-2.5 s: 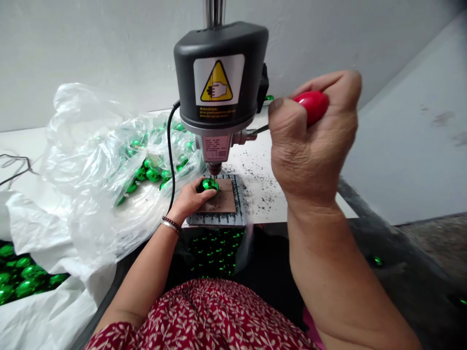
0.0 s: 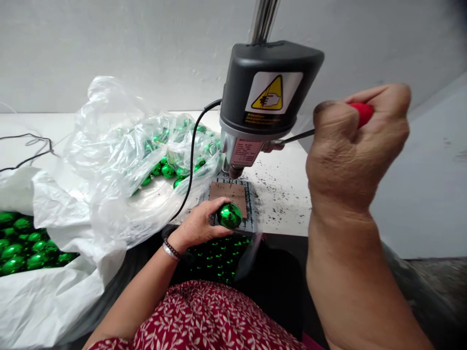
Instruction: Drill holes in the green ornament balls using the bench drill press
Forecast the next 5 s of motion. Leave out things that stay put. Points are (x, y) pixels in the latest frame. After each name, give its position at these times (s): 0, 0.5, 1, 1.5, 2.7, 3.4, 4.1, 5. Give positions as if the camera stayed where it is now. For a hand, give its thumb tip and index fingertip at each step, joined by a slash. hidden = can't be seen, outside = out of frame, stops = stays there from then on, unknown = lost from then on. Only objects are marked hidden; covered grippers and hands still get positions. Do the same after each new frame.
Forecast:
drill press lever with red knob: (358, 115) (360, 116) (360, 117) (356, 119) (357, 124) (355, 129) (346, 149) (325, 178)
green ornament ball: hidden hidden (172, 174) (213, 189) (223, 189) (228, 193) stops
left hand: (231, 232)/(232, 203) (174, 180)/(174, 176) (182, 179)/(174, 169) (216, 191)/(215, 176) (229, 194)/(227, 183) (232, 203)/(231, 184) stops
right hand: (334, 100)/(329, 117) (327, 106)/(326, 113) (330, 108)/(327, 116) (330, 107)/(326, 119) (327, 114)/(345, 121) (327, 118)/(326, 127) (319, 139)/(321, 146) (303, 162)/(307, 169)

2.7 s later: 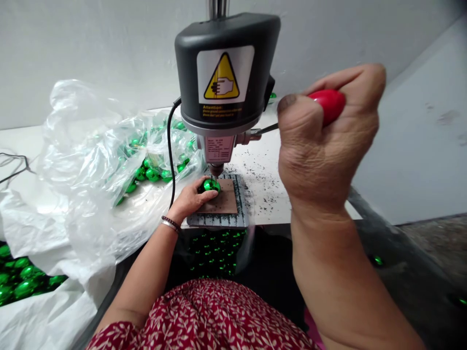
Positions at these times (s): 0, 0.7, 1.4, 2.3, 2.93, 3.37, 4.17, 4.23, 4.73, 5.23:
drill press lever with red knob: (325, 106) (324, 112) (318, 136) (301, 169) (323, 82) (327, 82) (325, 83) stops
green ornament ball: (211, 187) (217, 190) (216, 191) (217, 192) (215, 196) (208, 249) hidden hidden hidden hidden
green ornament ball: hidden hidden hidden hidden hidden hidden (161, 175) (160, 177) (201, 194) (213, 191)
left hand: (217, 192)/(214, 180) (221, 201)/(218, 180) (221, 201)/(217, 181) (221, 201)/(218, 183) (219, 208)/(217, 186) (170, 178)/(175, 174) (167, 175)/(160, 168) (161, 175)/(160, 168) (206, 200)/(202, 186) (216, 199)/(214, 182)
right hand: (293, 98)/(311, 104) (293, 102)/(295, 112) (289, 127)/(292, 135) (276, 154)/(282, 160) (294, 71)/(298, 86) (287, 81)/(295, 88) (286, 76)/(293, 88) (285, 78)/(294, 88) (289, 77)/(300, 88) (308, 89)/(303, 99)

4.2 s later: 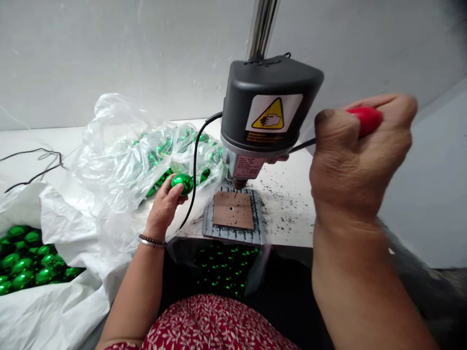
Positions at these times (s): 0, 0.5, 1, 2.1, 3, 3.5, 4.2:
drill press lever with red knob: (363, 121) (361, 121) (361, 122) (364, 123) (358, 154) (339, 187) (321, 205)
green ornament ball: (182, 184) (218, 204) (229, 203) hidden (233, 204) stops
left hand: (185, 183)/(182, 176) (223, 211)/(219, 197) (233, 212)/(230, 195) unknown
right hand: (322, 111)/(330, 120) (327, 111)/(337, 121) (346, 123)/(338, 129) (322, 113)/(353, 122) (327, 145)/(338, 151) (313, 172)/(321, 178) (298, 192)/(302, 196)

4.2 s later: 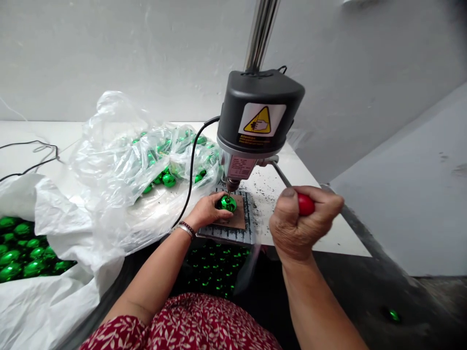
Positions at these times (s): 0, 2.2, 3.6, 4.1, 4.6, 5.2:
drill press lever with red knob: (304, 204) hidden hidden hidden (335, 158) (333, 156)
clear plastic bag of green balls: (144, 165) (158, 182) (145, 171) stops
green ornament ball: hidden hidden hidden hidden (161, 175) (210, 206)
left hand: (231, 216)/(230, 196) (109, 145)/(74, 139) (114, 202)/(116, 167) (129, 183)/(136, 180) (166, 176)/(165, 174) (211, 204)/(206, 198)

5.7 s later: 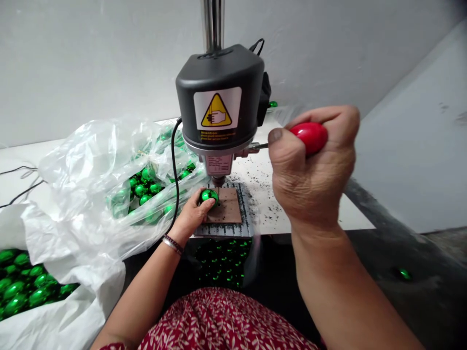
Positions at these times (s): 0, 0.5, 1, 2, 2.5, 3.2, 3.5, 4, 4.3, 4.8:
drill press lever with red knob: (308, 138) (305, 139) (304, 164) (286, 197) (310, 125) (312, 129) (310, 133) (308, 134) stops
green ornament ball: (209, 198) (218, 199) (220, 201) (221, 200) (217, 205) hidden hidden hidden hidden hidden
green ornament ball: hidden hidden hidden hidden hidden hidden (157, 211) (189, 206) (205, 200) (216, 199)
left hand: (215, 199)/(210, 188) (224, 207)/(219, 190) (226, 209)/(220, 191) (226, 210)/(221, 193) (225, 217)/(219, 199) (149, 217)/(155, 209) (159, 218)/(153, 204) (184, 204)/(190, 195) (211, 201)/(208, 193) (221, 204)/(218, 192)
right hand: (276, 127)/(289, 130) (274, 126)/(285, 131) (276, 154)/(289, 158) (266, 185)/(271, 189) (278, 114)/(289, 122) (280, 116)/(287, 121) (273, 128)/(286, 126) (276, 126)/(286, 129) (275, 128)/(288, 128) (281, 126)/(289, 131)

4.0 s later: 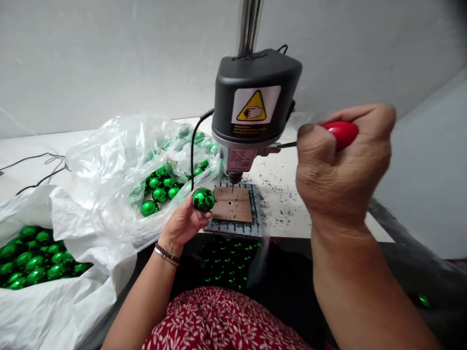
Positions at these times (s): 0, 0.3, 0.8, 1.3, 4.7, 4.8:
drill press lever with red knob: (339, 134) (337, 135) (337, 136) (334, 150) hidden (346, 125)
green ornament ball: (204, 200) (218, 197) (228, 197) (231, 197) hidden hidden
green ornament ball: hidden hidden hidden hidden (155, 202) (156, 192)
left hand: (201, 196)/(205, 191) (225, 198)/(221, 190) (233, 202)/(231, 191) (239, 206)/(232, 189) (162, 206)/(158, 198) (163, 194)/(160, 186)
right hand: (305, 125)/(315, 129) (304, 127)/(317, 128) (312, 124)/(319, 130) (303, 139)/(314, 142) unknown

